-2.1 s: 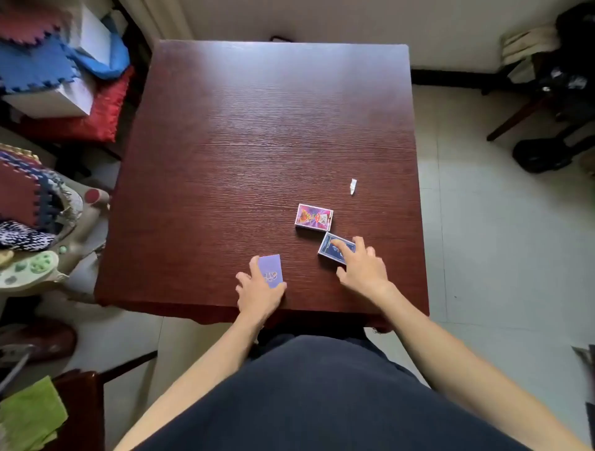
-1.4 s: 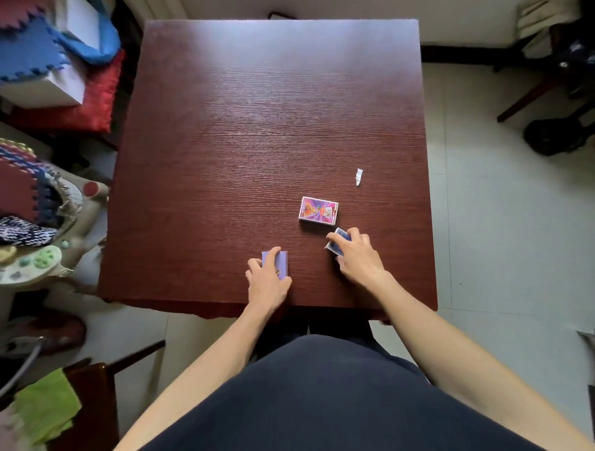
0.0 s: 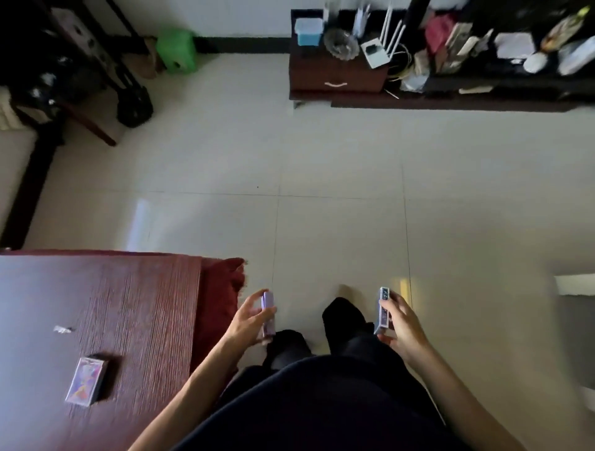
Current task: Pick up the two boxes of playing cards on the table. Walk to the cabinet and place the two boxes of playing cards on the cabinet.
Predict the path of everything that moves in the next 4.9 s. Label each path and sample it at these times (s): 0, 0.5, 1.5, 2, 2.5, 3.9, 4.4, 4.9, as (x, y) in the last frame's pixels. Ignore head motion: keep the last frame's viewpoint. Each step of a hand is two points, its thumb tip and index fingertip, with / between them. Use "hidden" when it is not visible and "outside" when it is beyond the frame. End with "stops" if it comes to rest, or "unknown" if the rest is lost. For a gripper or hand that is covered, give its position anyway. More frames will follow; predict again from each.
purple playing card box: (269, 313) (332, 249) (338, 95) (332, 40) (309, 4) (309, 36) (303, 58) (302, 61)
dark blue playing card box: (382, 311) (425, 260) (421, 113) (410, 48) (386, 13) (338, 40) (320, 56) (318, 59)
left hand: (276, 310)/(270, 294) (341, 244)/(334, 232) (346, 83)/(340, 82) (339, 29)/(333, 29) outside (316, 30)/(307, 30) (309, 56)/(301, 52) (308, 61)/(301, 54)
right hand: (381, 303)/(380, 294) (438, 254)/(418, 259) (428, 96)/(420, 102) (415, 27)/(408, 38) outside/(384, 2) (332, 34)/(337, 34) (316, 54)/(320, 49) (314, 59)/(317, 52)

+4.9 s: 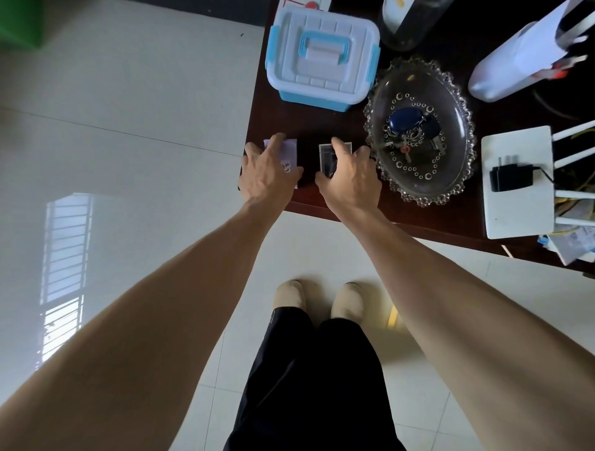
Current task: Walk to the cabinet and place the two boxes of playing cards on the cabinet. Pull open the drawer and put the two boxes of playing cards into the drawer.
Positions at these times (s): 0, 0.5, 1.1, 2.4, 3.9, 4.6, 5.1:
dark wooden drawer: (375, 224) (375, 224) (360, 220) (368, 232) (353, 265) (348, 269) (348, 269)
left hand: (302, 169)/(281, 137) (288, 176)/(259, 161) (327, 216)/(329, 212) (317, 231)/(303, 229) (299, 309)/(280, 308) (298, 224)/(273, 188) (273, 187)/(289, 133)
right hand: (319, 173)/(337, 139) (346, 227)/(351, 212) (368, 251)/(376, 223) (437, 256)/(423, 262) (412, 332)/(402, 340) (341, 233)/(352, 205) (343, 187)/(319, 141)

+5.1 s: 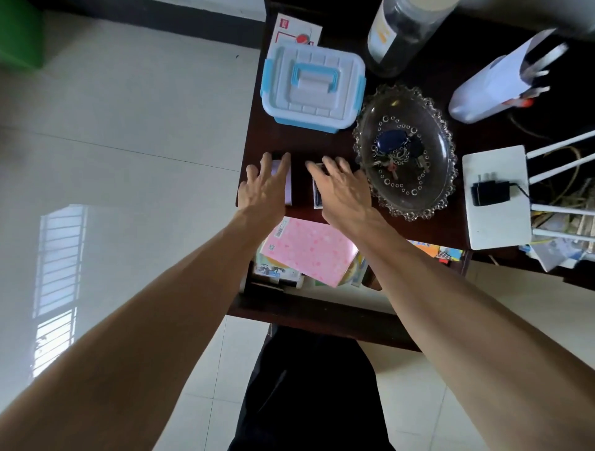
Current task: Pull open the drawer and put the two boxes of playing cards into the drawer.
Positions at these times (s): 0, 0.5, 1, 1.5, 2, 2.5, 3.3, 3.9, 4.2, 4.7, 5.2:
purple playing card box: (281, 182) (292, 243) (327, 300) (348, 299) (347, 299) (345, 298) (369, 316) (387, 310) (406, 311) (414, 308) (416, 308)
dark blue playing card box: (324, 186) (336, 240) (395, 312) (421, 292) (424, 286) stops
left hand: (269, 204)/(284, 154) (303, 272)/(284, 219) (348, 317)/(319, 294) (368, 311)/(342, 289) (366, 309)/(340, 286) (364, 309)/(336, 284) (372, 348)/(367, 275) (368, 333)/(360, 294) (351, 328)/(347, 321) stops
right hand: (335, 204)/(312, 161) (329, 267)/(348, 217) (380, 324)/(403, 310) (407, 295)/(434, 294) (409, 287)/(429, 290) (409, 287)/(429, 286) (381, 350)/(374, 303) (381, 329)/(395, 297) (393, 321)/(417, 305) (409, 318)/(431, 302) (403, 309)/(425, 286)

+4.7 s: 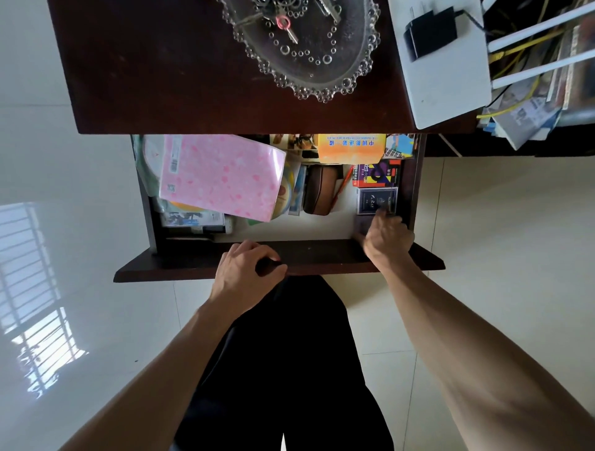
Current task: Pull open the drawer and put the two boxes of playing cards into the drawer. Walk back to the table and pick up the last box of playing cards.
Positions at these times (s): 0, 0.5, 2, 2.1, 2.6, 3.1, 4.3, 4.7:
purple playing card box: (368, 226) (369, 225) (393, 252) (393, 252) (393, 252) (393, 252) hidden hidden
right hand: (363, 237)/(386, 215) (353, 228)/(375, 196) unknown

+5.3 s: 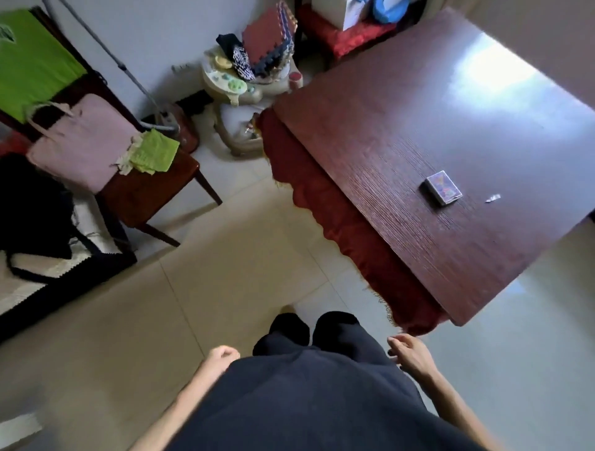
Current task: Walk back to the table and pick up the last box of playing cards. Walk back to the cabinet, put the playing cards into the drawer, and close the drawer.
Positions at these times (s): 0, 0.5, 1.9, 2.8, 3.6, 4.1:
colorful pink playing card box: (443, 188) (443, 188) (445, 187) (309, 353) outside outside
left hand: (237, 358)/(241, 360) (287, 233)/(288, 236) (299, 170)/(299, 173) unknown
right hand: (392, 348)/(388, 351) (391, 338)/(385, 341) (426, 176)/(449, 183) (320, 352)/(317, 351) outside outside

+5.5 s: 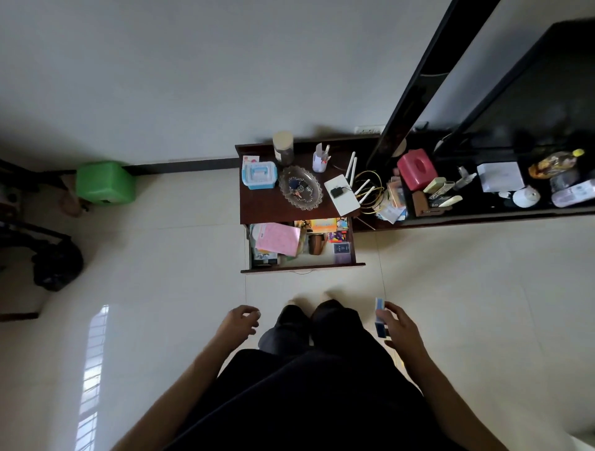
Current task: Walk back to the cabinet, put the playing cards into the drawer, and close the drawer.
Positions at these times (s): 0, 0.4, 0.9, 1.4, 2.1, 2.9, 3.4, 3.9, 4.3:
colorful pink playing card box: (380, 317) (377, 266) (354, 245) (337, 251) stops
left hand: (256, 317)/(258, 318) (268, 286)/(271, 289) (279, 284)/(282, 288) (283, 267)/(284, 272) (281, 266)/(281, 270) (281, 266)/(284, 270) (272, 268)/(273, 269) stops
right hand: (380, 313)/(378, 307) (376, 262)/(376, 258) (349, 240)/(356, 241) (329, 250)/(338, 247) (333, 259)/(341, 253) (331, 257)/(338, 252) (335, 266)/(336, 272) stops

